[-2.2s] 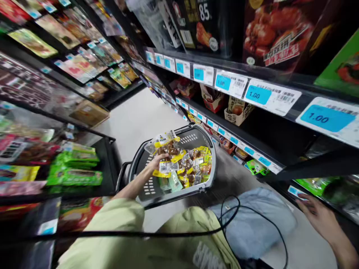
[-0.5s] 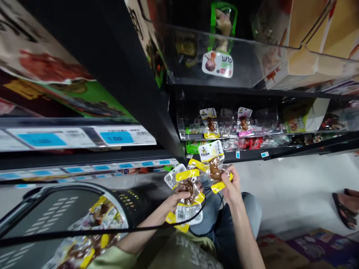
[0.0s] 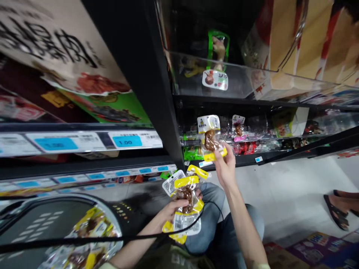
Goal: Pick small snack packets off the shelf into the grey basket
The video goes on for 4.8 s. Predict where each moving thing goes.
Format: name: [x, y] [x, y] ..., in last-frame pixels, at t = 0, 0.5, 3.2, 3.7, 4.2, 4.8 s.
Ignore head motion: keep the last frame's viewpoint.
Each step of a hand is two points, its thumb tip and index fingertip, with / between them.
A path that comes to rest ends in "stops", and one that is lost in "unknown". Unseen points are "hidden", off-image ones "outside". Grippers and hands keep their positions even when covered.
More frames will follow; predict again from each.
bunch of yellow snack packets: [185, 203] [186, 192] hidden [155, 225] [64, 227] [82, 193]
yellow-edged snack packet: hidden hidden [207, 146] [205, 131] stops
left hand: [188, 203]/[197, 192] [190, 192]/[195, 188] unknown

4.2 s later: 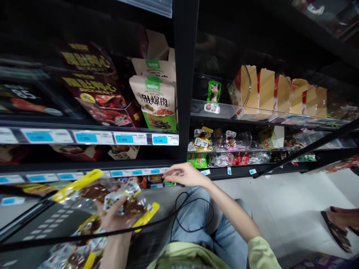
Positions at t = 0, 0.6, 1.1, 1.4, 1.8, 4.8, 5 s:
bunch of yellow snack packets: [107, 198] [122, 174] [142, 179] [145, 181] [159, 184] hidden hidden
yellow-edged snack packet: hidden [164, 179] [190, 164] [202, 155] [204, 138] hidden hidden
left hand: [128, 193]/[114, 185] [137, 178]/[132, 168] [138, 179]/[143, 172] [145, 181]/[144, 174] [162, 191]/[155, 176] unknown
right hand: [163, 181]/[162, 177] [164, 188]/[169, 179] [186, 172]/[192, 166] [199, 161]/[204, 156] [201, 140]/[208, 133] unknown

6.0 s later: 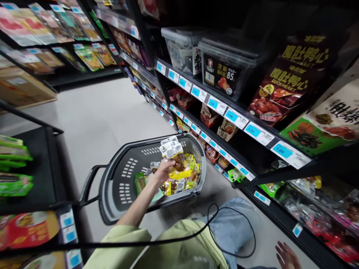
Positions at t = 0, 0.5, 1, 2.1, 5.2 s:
small stack of yellow snack packets: [176, 158] [233, 178] [234, 183] [231, 177] hidden
left hand: [176, 163]/[177, 153] [231, 185]/[234, 173] [234, 181]/[235, 175] [231, 174]/[232, 177] [174, 169]/[168, 168]

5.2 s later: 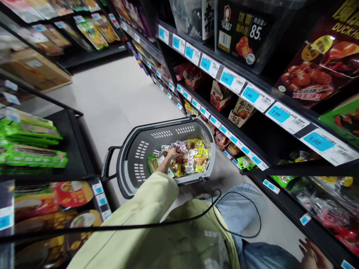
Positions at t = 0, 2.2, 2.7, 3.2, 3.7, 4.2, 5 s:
bunch of pink snack packets: hidden hidden hidden hidden [270, 199] [272, 200] [278, 198]
pink-edged snack packet: hidden hidden hidden hidden hidden [338, 249] outside
right hand: [304, 246]/[307, 246] [305, 242]/[301, 239] [307, 246]/[300, 241] [311, 242]/[304, 237] [286, 216]/[271, 200] [358, 261]/[331, 242] [311, 214]/[303, 205]

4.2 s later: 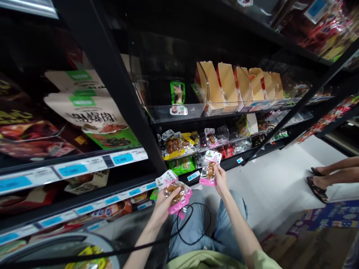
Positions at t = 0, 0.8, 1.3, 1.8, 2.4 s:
pink-edged snack packet: [210, 169] [207, 139] [207, 139] hidden hidden
pink-edged snack packet: hidden hidden [187, 183] [217, 136] [206, 141]
right hand: [213, 165]/[210, 169] [188, 174]/[187, 172] [196, 172]/[195, 173] [225, 141]/[229, 142] [194, 170]/[195, 166]

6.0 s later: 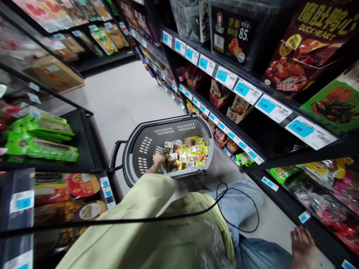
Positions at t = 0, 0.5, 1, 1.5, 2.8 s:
bunch of green snack packets: [162, 161] [165, 145] [220, 142] [269, 180] [251, 172]
left hand: [170, 148]/[168, 147] [164, 145]/[162, 146] [212, 138]/[209, 136] [266, 177]/[260, 169] [262, 178]/[261, 169]
right hand: [304, 227]/[305, 232] [300, 225]/[299, 226] [291, 218]/[290, 216] [278, 198]/[276, 197] [269, 202]/[266, 196]

